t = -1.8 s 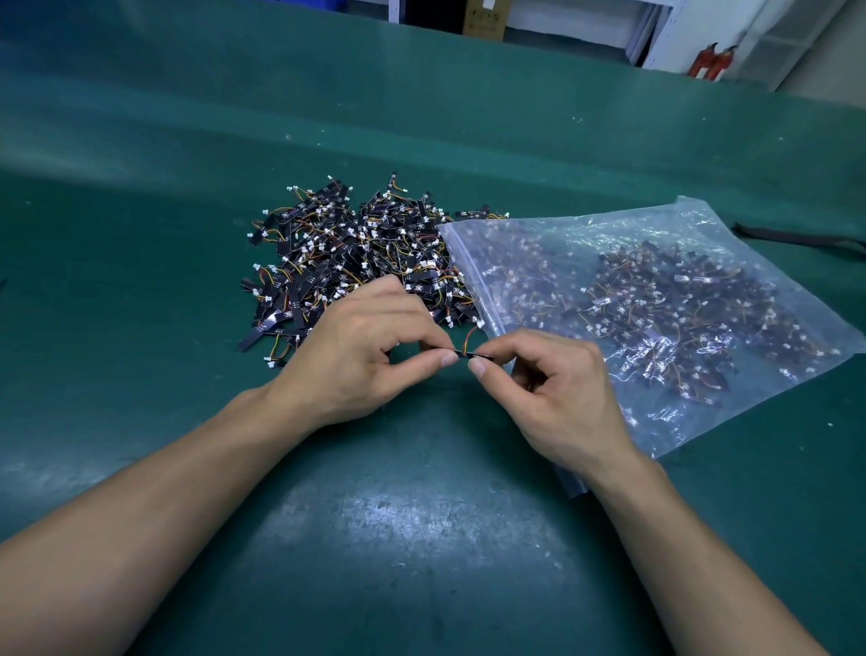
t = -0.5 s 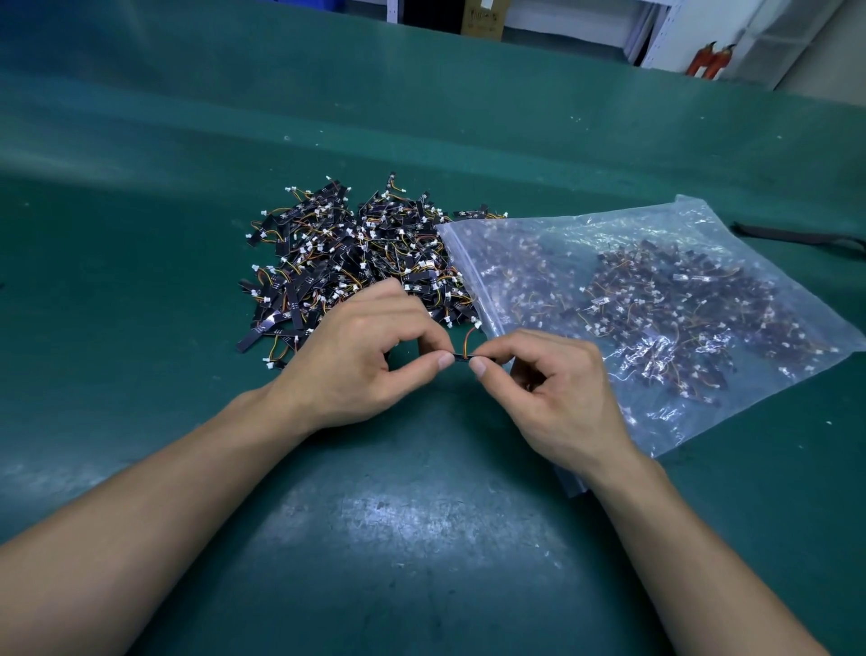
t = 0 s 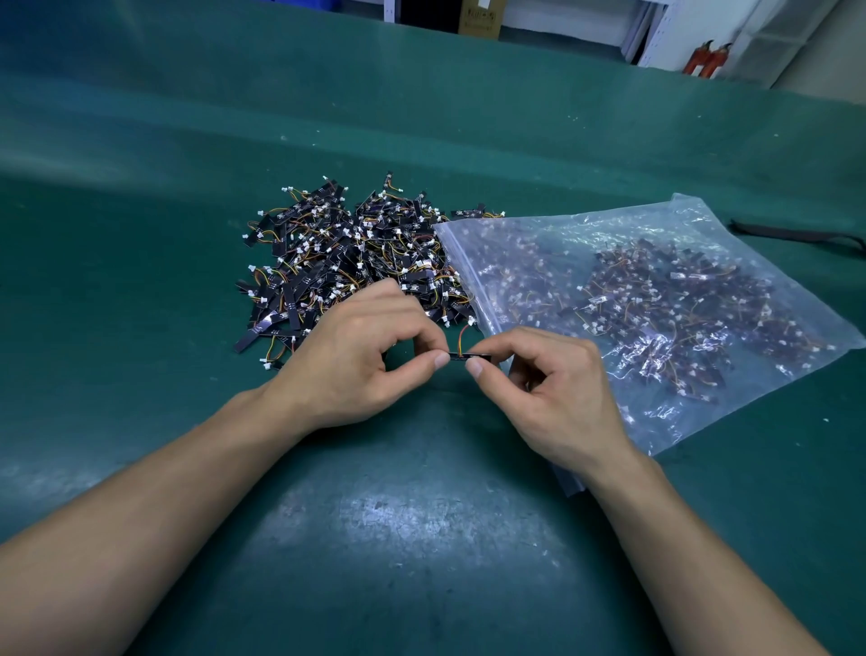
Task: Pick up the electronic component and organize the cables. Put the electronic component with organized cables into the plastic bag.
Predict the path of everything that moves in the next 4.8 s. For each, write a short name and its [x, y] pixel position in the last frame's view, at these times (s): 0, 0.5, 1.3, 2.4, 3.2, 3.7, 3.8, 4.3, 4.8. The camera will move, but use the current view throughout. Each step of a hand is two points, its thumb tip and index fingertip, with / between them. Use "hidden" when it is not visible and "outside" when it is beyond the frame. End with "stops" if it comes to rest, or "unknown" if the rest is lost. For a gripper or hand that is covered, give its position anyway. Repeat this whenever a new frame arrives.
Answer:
black electronic component with orange wires: [460, 354] [460, 350] [534, 357] hidden hidden hidden hidden hidden hidden
clear plastic zip bag of components: [647, 315] [649, 316] [671, 316] [643, 313] stops
left hand: [444, 350]/[433, 355] [440, 347]/[429, 352] [518, 343]/[512, 339] [400, 319]/[391, 311] [450, 342]/[445, 344] [455, 351]/[446, 353] [451, 348]/[442, 352] [463, 354]/[457, 353] [457, 336]/[452, 333]
right hand: [473, 359]/[473, 363] [512, 353]/[499, 337] [561, 326]/[555, 316] [509, 341]/[510, 339] [468, 365]/[469, 354] [481, 357]/[478, 357] [478, 359]/[477, 351] [466, 370]/[464, 377] [476, 363]/[474, 376]

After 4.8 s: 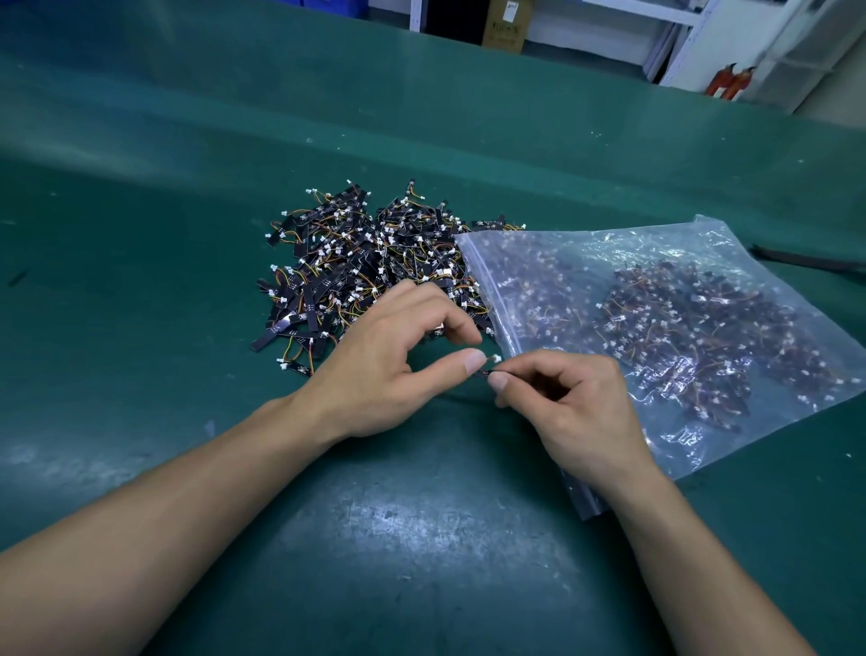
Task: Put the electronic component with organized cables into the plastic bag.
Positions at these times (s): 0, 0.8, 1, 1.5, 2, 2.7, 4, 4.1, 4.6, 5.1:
left hand: [478, 348]/[472, 345] [473, 360]/[464, 363] [478, 373]/[463, 364] [476, 361]/[462, 362] [464, 355]/[457, 356] [462, 360]/[454, 359] [465, 357]/[456, 358] [463, 353]/[456, 358] [463, 359]/[457, 362] [465, 360]/[457, 363]
right hand: [494, 376]/[492, 389] [495, 373]/[492, 373] [493, 373]/[489, 373] [494, 369]/[490, 365] [494, 371]/[491, 363] [494, 373]/[491, 371] [499, 364]/[496, 367] [500, 363]/[494, 358] [498, 365]/[495, 370] [497, 369]/[494, 372]

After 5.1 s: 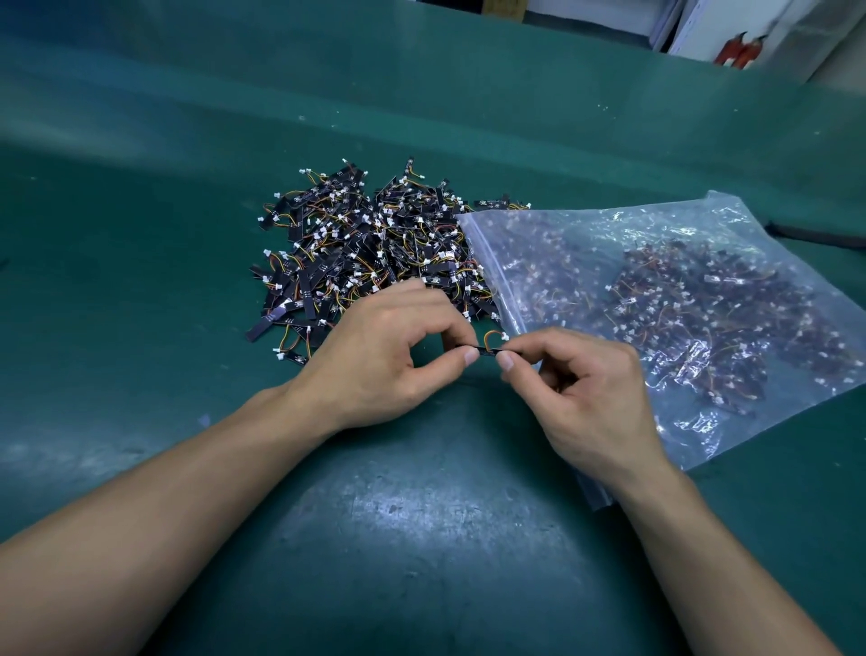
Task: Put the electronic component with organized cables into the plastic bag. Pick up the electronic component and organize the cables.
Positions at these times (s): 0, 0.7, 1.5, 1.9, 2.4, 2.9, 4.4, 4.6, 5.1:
black electronic component with orange wires: hidden hidden hidden hidden hidden hidden [506, 330] [500, 335] [485, 344]
clear plastic zip bag of components: [677, 319] [682, 321] [699, 318] [687, 318] [678, 320] stops
left hand: [471, 347]/[461, 350] [466, 344]/[459, 351] [606, 311]/[609, 324] [514, 328]/[508, 311] [436, 284]/[440, 271] [432, 296]/[435, 277] [484, 329]/[477, 323] [485, 335]/[482, 325] [490, 349]/[487, 333]
right hand: [505, 356]/[501, 359] [557, 345]/[551, 313] [611, 321]/[607, 290] [575, 331]/[569, 308] [528, 348]/[524, 344] [521, 352]/[516, 351] [509, 343]/[506, 339] [512, 340]/[503, 349] [508, 344]/[494, 358]

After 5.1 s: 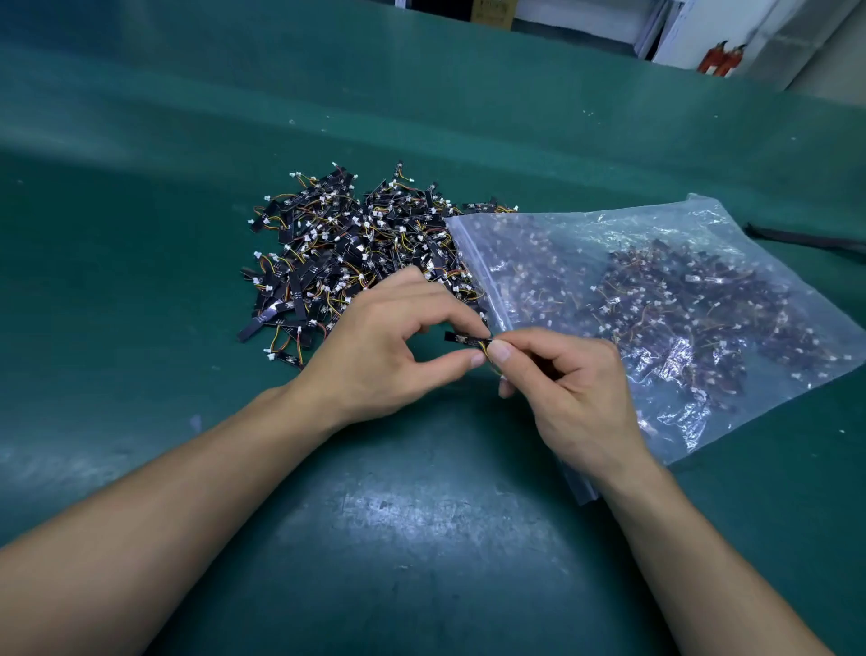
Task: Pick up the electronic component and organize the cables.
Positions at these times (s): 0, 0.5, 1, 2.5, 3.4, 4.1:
black electronic component with orange wires: [472, 342] [474, 343] [486, 341] [492, 332] stops
left hand: [477, 347]/[474, 331] [484, 346]/[474, 336] [481, 327]/[472, 342] [476, 336]/[471, 326] [476, 323]/[467, 323] [473, 326]/[467, 329]
right hand: [494, 342]/[481, 355] [503, 340]/[482, 368] [495, 339]/[481, 354] [503, 334]/[498, 322] stops

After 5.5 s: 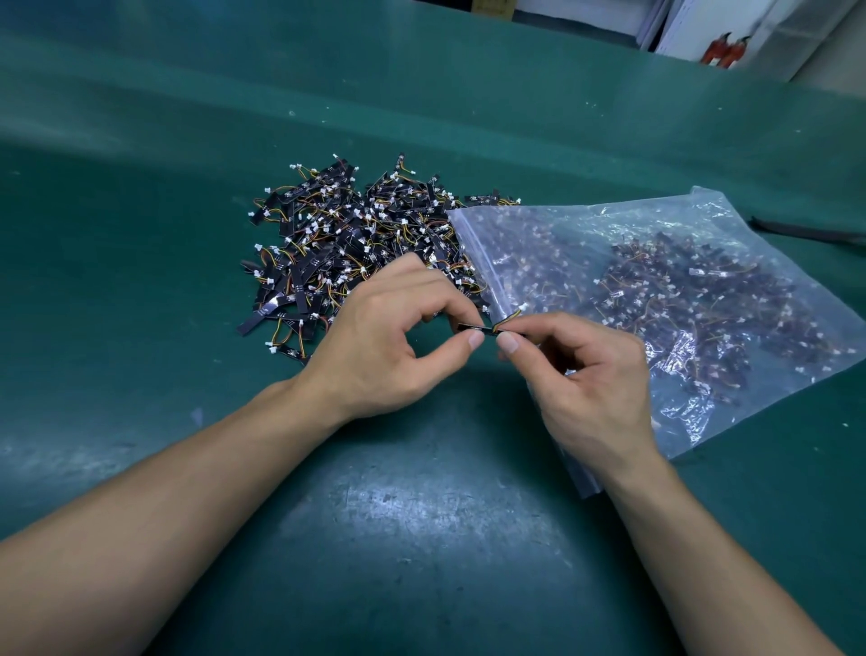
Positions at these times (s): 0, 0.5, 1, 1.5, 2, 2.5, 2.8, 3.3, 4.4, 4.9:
black electronic component with orange wires: [491, 330] [495, 331] [505, 327] [507, 323] [503, 328] [502, 336] [504, 333] [503, 333] [503, 334] [499, 328]
right hand: [503, 333]/[500, 332] [502, 333]/[506, 305] [508, 331]/[509, 304] [504, 332]/[507, 321] [503, 323]/[504, 334] [502, 326]/[499, 331] [502, 326]/[505, 331] [506, 329]/[506, 332] [502, 328]/[502, 330] [543, 350]/[510, 325]

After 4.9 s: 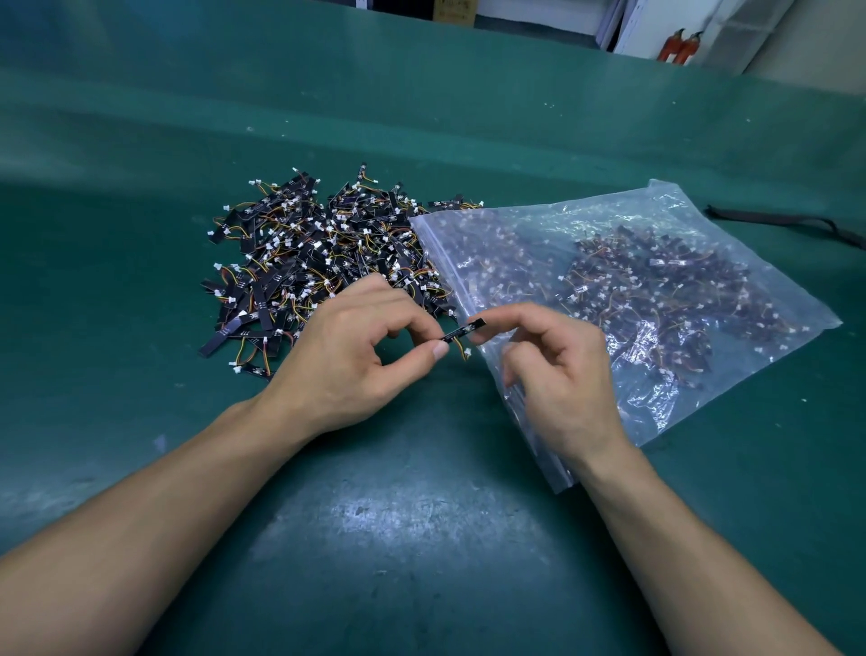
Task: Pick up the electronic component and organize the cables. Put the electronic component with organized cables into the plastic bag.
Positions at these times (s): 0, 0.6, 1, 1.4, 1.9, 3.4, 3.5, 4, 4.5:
black electronic component with orange wires: [461, 331] [464, 323] [513, 318] hidden hidden hidden hidden hidden hidden
black electronic component with orange wires: hidden hidden hidden hidden hidden [353, 245] [354, 242] [450, 322] [453, 330]
black electronic component with white label and orange wires: hidden hidden hidden hidden hidden hidden [363, 365] [371, 413] [371, 413]
clear plastic zip bag of components: [622, 304] [635, 306] [647, 301] [648, 300] [630, 302] [617, 304] stops
left hand: [441, 338]/[430, 347] [438, 330]/[432, 336] [502, 320]/[496, 319] [536, 308]/[535, 301] [473, 336]/[449, 328] [342, 228]/[331, 257] [342, 228]/[334, 256] [425, 302]/[412, 321] [431, 323]/[425, 333]
right hand: [505, 350]/[471, 327] [515, 322]/[508, 308] [554, 298]/[548, 283] [555, 291]/[551, 276] [509, 319]/[504, 308] [486, 333]/[481, 326] [486, 334]/[482, 327] [467, 329]/[458, 329] [465, 339]/[460, 339]

